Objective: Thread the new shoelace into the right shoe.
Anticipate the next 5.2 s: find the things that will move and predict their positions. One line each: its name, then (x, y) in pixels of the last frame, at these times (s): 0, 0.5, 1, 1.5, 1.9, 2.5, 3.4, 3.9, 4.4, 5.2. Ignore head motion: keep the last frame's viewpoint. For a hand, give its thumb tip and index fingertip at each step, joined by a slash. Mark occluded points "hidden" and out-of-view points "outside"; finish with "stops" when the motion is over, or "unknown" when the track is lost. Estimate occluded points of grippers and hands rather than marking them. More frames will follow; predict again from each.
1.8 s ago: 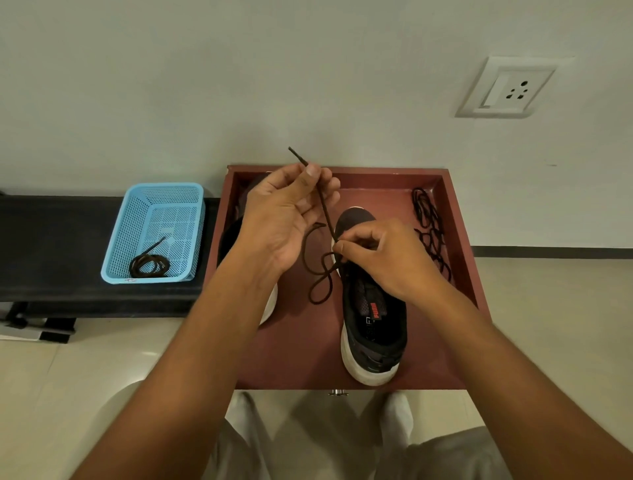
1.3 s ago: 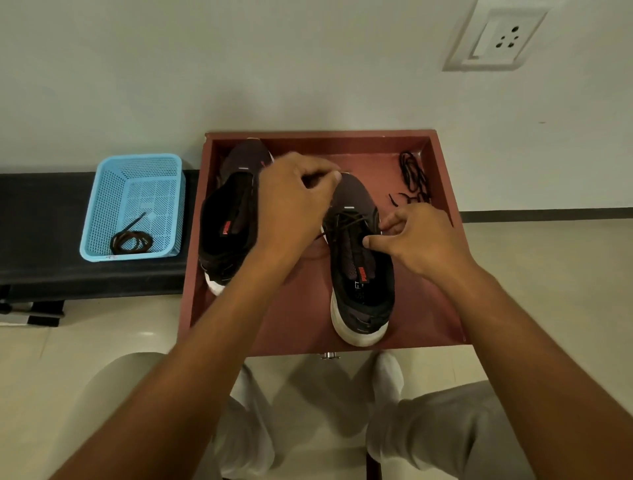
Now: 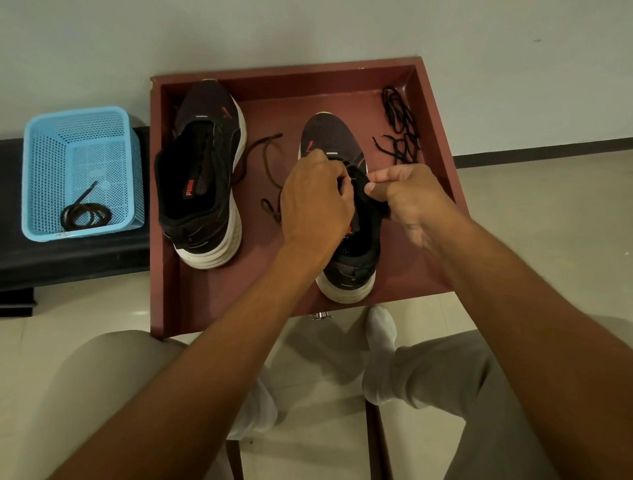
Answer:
brown shoelace: (274, 203) (275, 202) (270, 188) (368, 180) (352, 171) (364, 179) (362, 176) (362, 179) (340, 169) (331, 166)
black sneaker with white sole: (351, 213) (353, 213) (348, 211) (347, 211) (346, 211) (343, 211) (341, 210) (341, 210) (340, 208) (336, 210)
left hand: (345, 173)/(341, 175) (346, 174)/(340, 179) (344, 182)/(339, 170) (344, 185)/(337, 166) (344, 186)/(338, 164) (337, 187)/(335, 165) (337, 186)/(332, 164) (334, 188)/(332, 164) (337, 187)/(316, 133) (303, 177)/(301, 185)
right hand: (366, 189)/(363, 180) (362, 189)/(358, 180) (367, 178)/(360, 182) (408, 172)/(408, 184) (360, 174)/(354, 173) (402, 181)/(401, 172) (377, 180)/(375, 166) (416, 179)/(420, 182) (356, 170)/(352, 171) (354, 171)/(355, 174)

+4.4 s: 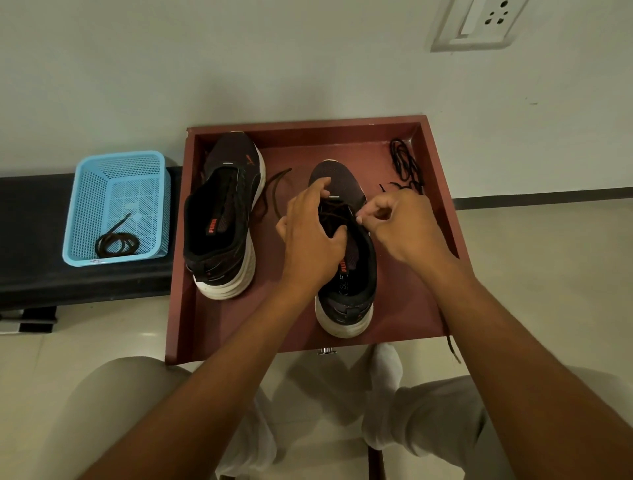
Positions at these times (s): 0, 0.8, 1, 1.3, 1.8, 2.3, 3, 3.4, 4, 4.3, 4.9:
brown shoelace: (348, 214) (339, 211) (339, 211) (345, 212) (344, 210) (345, 209) (340, 214) (344, 211) (348, 208) (354, 201) (358, 225)
left hand: (345, 230)/(328, 182) (314, 220)/(312, 227) (312, 210)/(305, 232) (305, 207)/(301, 228) (323, 210)/(317, 226) (319, 209)/(312, 223) (312, 163)/(319, 192) (309, 115)/(327, 147) (285, 62)/(319, 88) (293, 152)/(307, 175) (316, 214)/(311, 223)
right hand: (363, 216)/(358, 216) (361, 216)/(361, 219) (365, 216)/(365, 222) (370, 215)/(371, 221) (362, 216)/(364, 221) (375, 217)/(373, 221) (382, 206)/(356, 191) (377, 129)/(371, 144) (427, 27)/(397, 16) (424, 51)/(394, 80) (389, 149)/(387, 166)

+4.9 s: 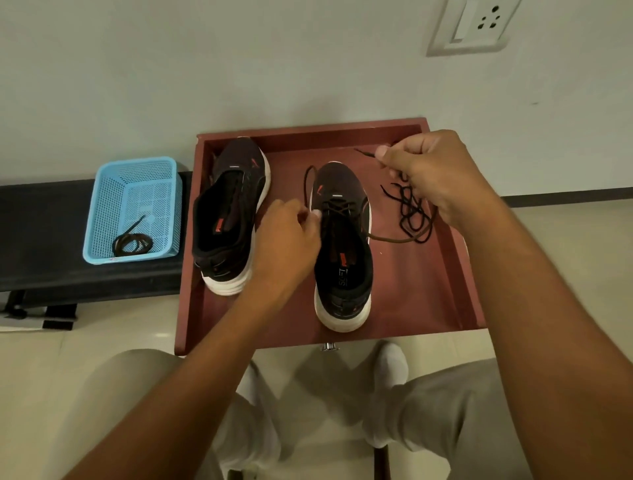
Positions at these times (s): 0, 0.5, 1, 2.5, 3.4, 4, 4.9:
brown shoelace: (356, 224) (349, 220) (350, 243) (328, 211) (330, 210) (331, 212) (328, 215)
left hand: (316, 213)/(312, 222) (320, 230)/(324, 236) (313, 232)/(325, 233) (319, 233)/(325, 229) (319, 232)/(323, 227) (322, 232)/(325, 226) (310, 220)/(318, 222)
right hand: (384, 150)/(383, 167) (368, 162)/(370, 163) (337, 211)/(331, 207) (338, 216)/(334, 219) (339, 219)/(335, 225) (337, 217)/(333, 212) (337, 240)/(337, 216)

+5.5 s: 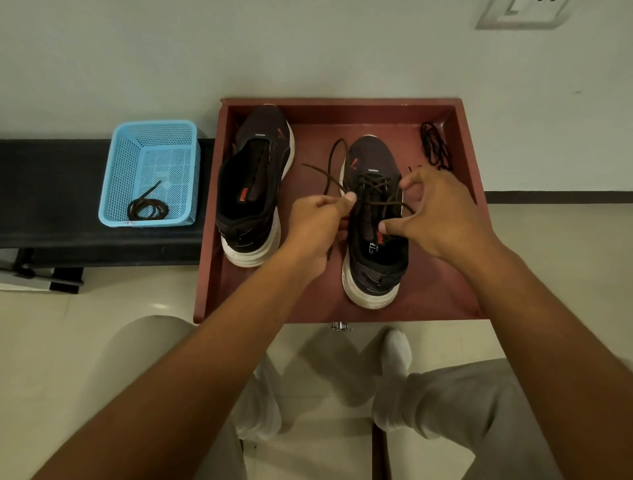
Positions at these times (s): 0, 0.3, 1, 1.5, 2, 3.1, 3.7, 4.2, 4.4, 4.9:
brown shoelace: (368, 193) (369, 195) (355, 192) (360, 186) (361, 192) (366, 186) (355, 174) (348, 194) (369, 188) (376, 186)
left hand: (351, 197)/(346, 204) (341, 186)/(341, 197) (283, 141)/(290, 148) (345, 190)/(341, 201) (310, 191)/(312, 198) (339, 114)/(360, 120) outside (302, 74)/(312, 70) (354, 162)/(360, 167) (372, 205)/(370, 208)
right hand: (381, 227)/(401, 185) (388, 233)/(406, 198) (393, 249)/(397, 229) (386, 212)/(395, 209) (393, 216)/(403, 210) (395, 219)/(405, 217) (398, 217)/(412, 218) (391, 222)/(404, 222) (396, 217)/(403, 215) (400, 219)/(396, 214)

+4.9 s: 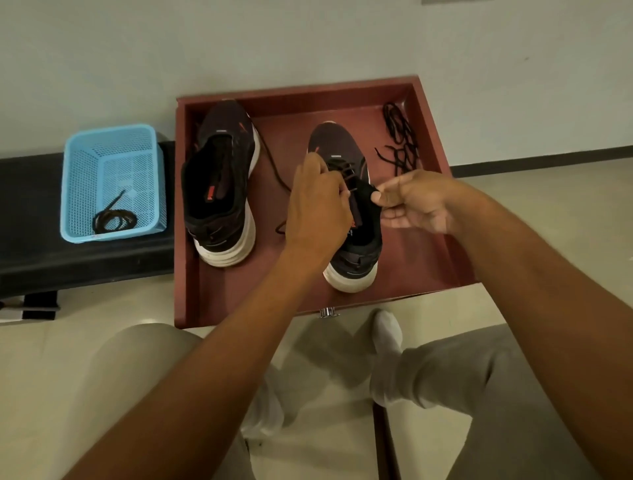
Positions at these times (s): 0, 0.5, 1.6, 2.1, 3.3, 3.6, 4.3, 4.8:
brown shoelace: (343, 170) (347, 170) (357, 178) (374, 185) (340, 176) (342, 177) (340, 177) (341, 172)
left hand: (342, 190)/(340, 193) (347, 189)/(341, 190) (352, 195)/(345, 187) (353, 200)/(346, 179) (331, 195)/(298, 150) (325, 198)/(294, 152) (321, 198)/(317, 169) (317, 167)/(305, 205)
right hand: (371, 201)/(368, 196) (370, 201)/(365, 193) (371, 187)/(364, 191) (432, 175)/(431, 178) (376, 189)/(368, 181) (395, 184)/(392, 191) (384, 190)/(376, 194) (386, 174)/(375, 173)

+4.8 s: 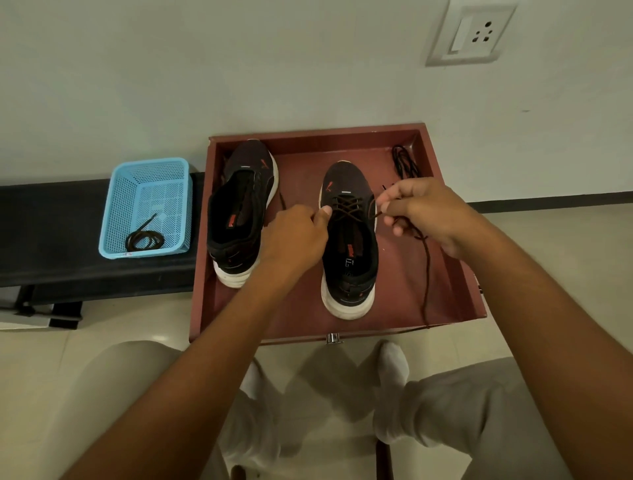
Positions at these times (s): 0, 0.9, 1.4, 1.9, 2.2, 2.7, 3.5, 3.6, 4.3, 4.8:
left hand: (327, 201)/(314, 235) (320, 196)/(310, 220) (327, 158)/(341, 182) (322, 63)/(355, 91) (317, 53)/(343, 59) (319, 173)/(322, 173) (331, 234)/(330, 240) (328, 235)/(331, 241) stops
right hand: (389, 210)/(379, 209) (411, 205)/(391, 205) (391, 172)/(387, 181) (408, 71)/(379, 89) (422, 45)/(391, 38) (394, 140)/(378, 140) (355, 218)/(355, 220) (351, 219)/(350, 222) (344, 225)/(340, 229) (341, 229)/(340, 233)

